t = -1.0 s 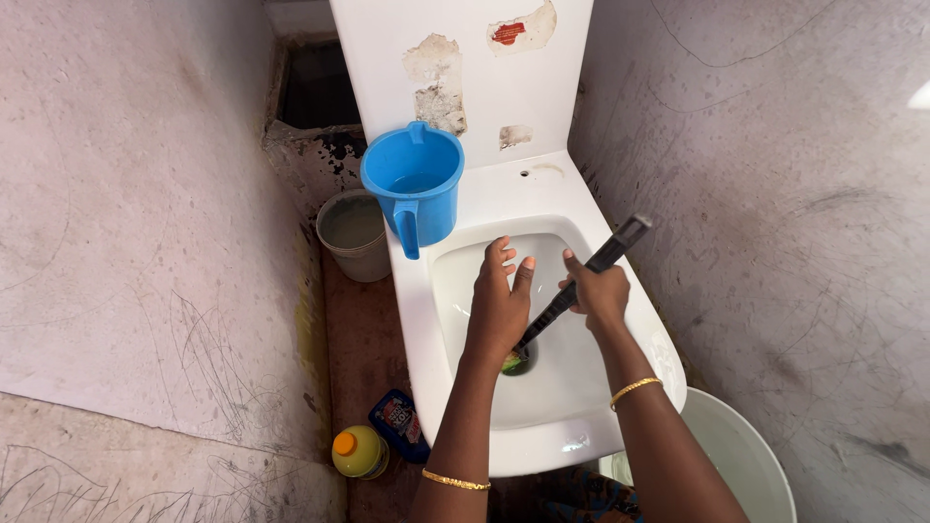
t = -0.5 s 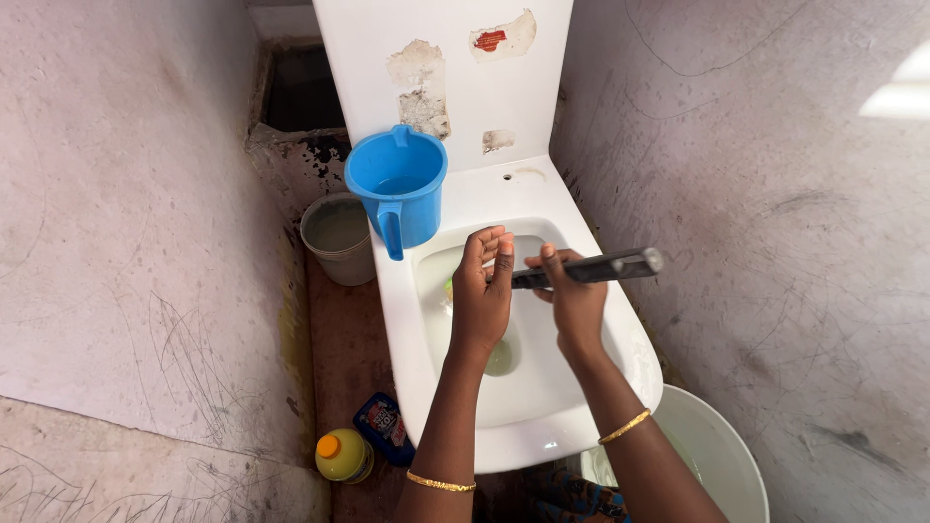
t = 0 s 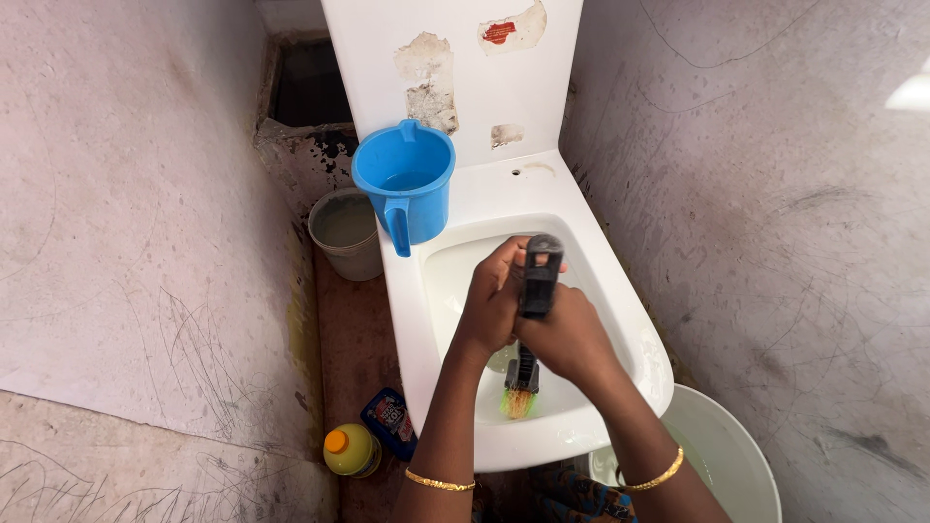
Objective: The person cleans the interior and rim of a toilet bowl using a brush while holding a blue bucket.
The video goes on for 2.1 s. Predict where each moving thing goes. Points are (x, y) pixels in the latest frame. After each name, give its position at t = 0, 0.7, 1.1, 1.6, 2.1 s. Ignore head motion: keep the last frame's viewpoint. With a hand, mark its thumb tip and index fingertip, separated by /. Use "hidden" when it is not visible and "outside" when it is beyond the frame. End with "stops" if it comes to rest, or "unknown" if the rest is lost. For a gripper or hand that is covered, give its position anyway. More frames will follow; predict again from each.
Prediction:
black toilet brush with green bristles: (530, 328) (497, 318) (523, 287) (537, 308) (545, 321)
left hand: (522, 258)/(556, 251) (405, 245)/(489, 278) (536, 256)/(540, 273) (577, 270)/(572, 268) (528, 259)/(576, 247)
right hand: (515, 319)/(522, 328) (485, 318)/(511, 323) (509, 280)/(521, 292) (540, 304)/(550, 300) (536, 308)/(558, 313)

